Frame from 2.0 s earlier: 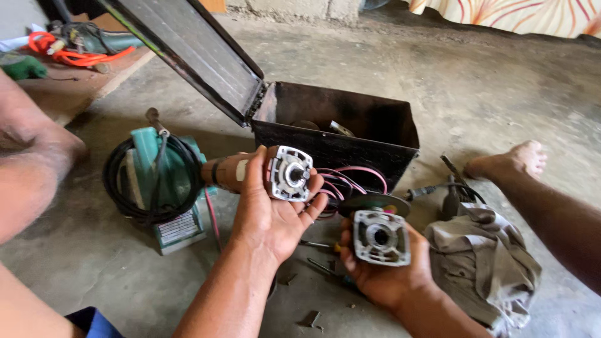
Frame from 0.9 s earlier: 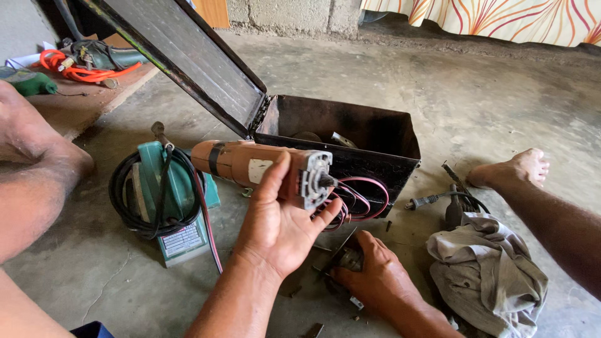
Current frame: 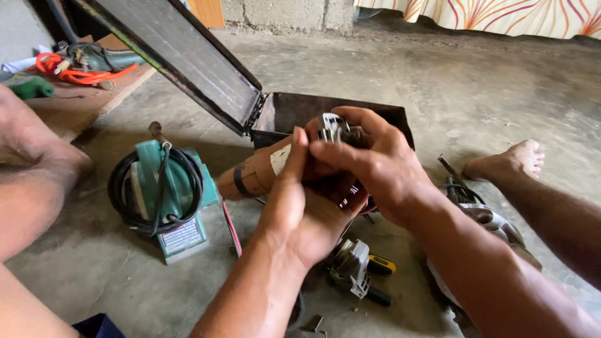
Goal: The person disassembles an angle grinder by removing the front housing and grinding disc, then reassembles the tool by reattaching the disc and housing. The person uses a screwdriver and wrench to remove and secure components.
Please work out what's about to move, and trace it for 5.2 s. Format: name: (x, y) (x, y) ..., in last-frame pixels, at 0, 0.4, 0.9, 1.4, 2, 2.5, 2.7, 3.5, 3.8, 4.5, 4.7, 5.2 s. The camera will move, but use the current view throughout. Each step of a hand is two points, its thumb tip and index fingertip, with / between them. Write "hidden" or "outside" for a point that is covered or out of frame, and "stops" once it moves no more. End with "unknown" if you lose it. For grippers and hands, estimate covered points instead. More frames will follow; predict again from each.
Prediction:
orange angle grinder body with cord: (277, 163) (285, 183) (256, 190) (290, 203) (231, 164) (239, 168) (246, 165) (264, 156) (262, 160) (250, 179) (246, 176) (245, 155)
left hand: (292, 142)/(325, 150) (309, 128)/(283, 118) (233, 139)/(260, 152) (275, 160)/(287, 171) (178, 120)/(236, 125) (228, 117)/(230, 127) (218, 113)/(238, 121) (224, 100)/(265, 98) (217, 98)/(258, 104) (193, 129)/(243, 131) (185, 122)/(248, 123) (173, 86)/(264, 91)
right hand: (321, 151)/(336, 117) (300, 106)/(293, 115) (287, 137)/(275, 162) (270, 206)/(277, 184) (289, 166)/(259, 194) (235, 210)/(263, 207) (238, 189)/(244, 185) (247, 208)/(272, 166) (243, 203)/(261, 174) (304, 166)/(258, 207) (300, 182)/(260, 223) (243, 270)/(250, 238)

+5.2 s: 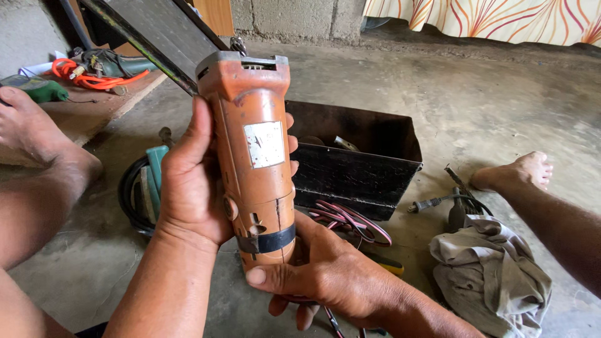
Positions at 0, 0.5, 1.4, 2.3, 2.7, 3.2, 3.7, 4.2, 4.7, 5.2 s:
orange angle grinder body with cord: (255, 164) (250, 161) (258, 158) (281, 153) (244, 110) (165, 121) (191, 133) (206, 144) (258, 141) (274, 142)
left hand: (188, 97)/(274, 102) (180, 99)/(266, 100) (236, 98)/(256, 98) (246, 63)/(291, 91) outside/(262, 49) (83, 70)/(154, 70) (160, 105)/(182, 94) (153, 101)/(204, 107) (225, 89)/(253, 84) (250, 99)/(270, 78)
right hand: (251, 278)/(257, 246) (243, 278)/(248, 246) (238, 233)/(264, 205) (308, 220)/(255, 202) (308, 191)/(244, 217) outside (270, 310)/(244, 286) (285, 164)/(244, 200) (233, 186)/(257, 150) (249, 195)/(271, 149)

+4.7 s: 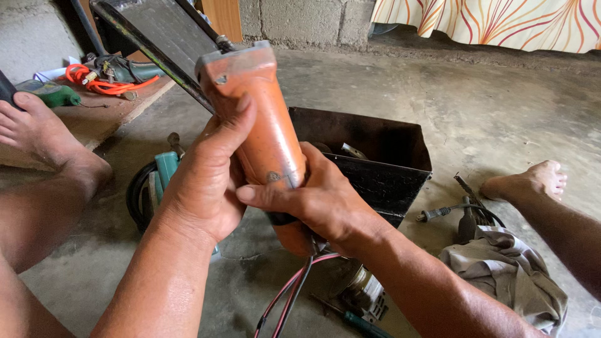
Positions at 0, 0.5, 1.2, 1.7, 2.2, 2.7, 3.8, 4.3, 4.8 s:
orange angle grinder body with cord: (268, 150) (284, 152) (294, 184) (271, 177) (281, 180) (278, 168) (299, 193) (299, 192) (296, 197)
left hand: (237, 100)/(264, 93) (262, 111)/(281, 88) (272, 127)/(293, 123) (194, 100)/(276, 109) (189, 99)/(285, 113) (190, 88)/(287, 96) (247, 102)/(287, 104) (251, 103)/(288, 110) (266, 114)/(283, 120)
right hand: (242, 196)/(266, 158) (258, 205)/(280, 158) (278, 210)/(281, 183) (249, 214)/(285, 177) (258, 213)/(277, 187) (259, 219)/(286, 170) (285, 210)/(275, 194) (285, 209)/(280, 193) (277, 211)/(281, 193)

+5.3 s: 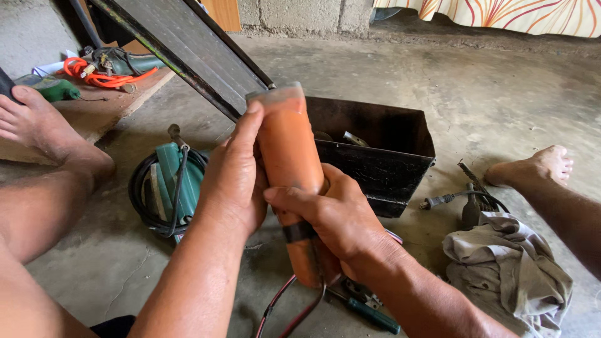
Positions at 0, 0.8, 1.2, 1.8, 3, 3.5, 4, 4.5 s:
orange angle grinder body with cord: (295, 180) (230, 158) (244, 157) (250, 164) (250, 172) (220, 171) (234, 187) (291, 221)
metal gear head with grinding disc: (364, 295) (364, 295) (364, 295) (364, 295) (364, 295) (364, 295) (384, 256) (420, 81)
left hand: (250, 106)/(278, 113) (179, 105)/(235, 80) (203, 104)/(238, 104) (136, 91)/(224, 87) (192, 87)/(235, 94) (214, 77)/(229, 89) (230, 93)/(244, 104) (304, 126)/(322, 146)
right hand: (270, 192)/(286, 182) (215, 224)/(264, 192) (224, 224)/(277, 172) (249, 205)/(293, 157) (247, 220)/(262, 200) (394, 263)/(396, 260) (384, 268)/(389, 245) (441, 65)/(397, 72)

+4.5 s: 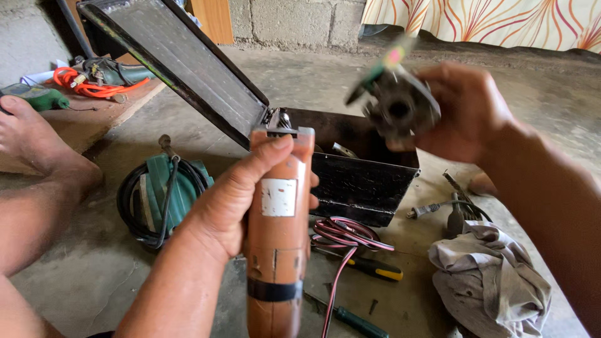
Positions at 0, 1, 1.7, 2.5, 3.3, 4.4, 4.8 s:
orange angle grinder body with cord: (279, 230) (289, 244) (293, 247) (292, 245) (292, 245) (296, 250) (295, 244)
metal gear head with grinding disc: (396, 99) (290, 116) (284, 134) (282, 128) (285, 126) (287, 132) (258, 130)
left hand: (290, 139)/(309, 157) (301, 157)/(318, 169) (293, 153)/(317, 175) (295, 157)/(317, 170) (298, 153)/(321, 168) (288, 142)/(322, 177) (266, 140)/(302, 162)
right hand: (420, 82)/(381, 88) (301, 110)/(269, 101) (292, 130)/(283, 133) (292, 123)/(271, 124) (301, 119)/(276, 116) (304, 131)/(282, 121) (306, 120)/(285, 138)

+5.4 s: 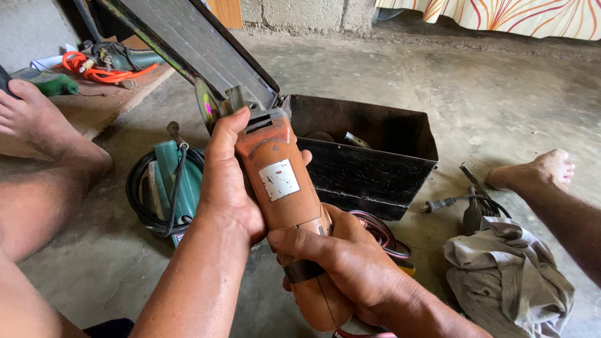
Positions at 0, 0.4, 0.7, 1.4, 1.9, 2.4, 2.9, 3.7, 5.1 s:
orange angle grinder body with cord: (293, 216) (302, 236) (343, 283) (355, 298) (357, 300) (361, 300) (361, 302) (355, 302) (344, 309)
metal gear head with grinding disc: (233, 105) (262, 125) (326, 182) (337, 203) (339, 207) (341, 210) (341, 213) (336, 212) (319, 209)
left hand: (242, 108)/(285, 125) (270, 138)/(310, 165) (331, 192)/(357, 228) (353, 229)/(376, 257) (367, 253)/(379, 254) (368, 254)/(379, 256) (371, 254)/(382, 260) (343, 226)/(372, 260) (273, 207)/(282, 239)
right hand: (280, 238)/(277, 221) (295, 275)/(289, 250) (398, 214)/(355, 241) (353, 180)/(336, 189) (353, 186)/(340, 203) (352, 186)/(343, 207) (351, 188)/(349, 208) (362, 197)/(342, 213) (345, 223)/(336, 235)

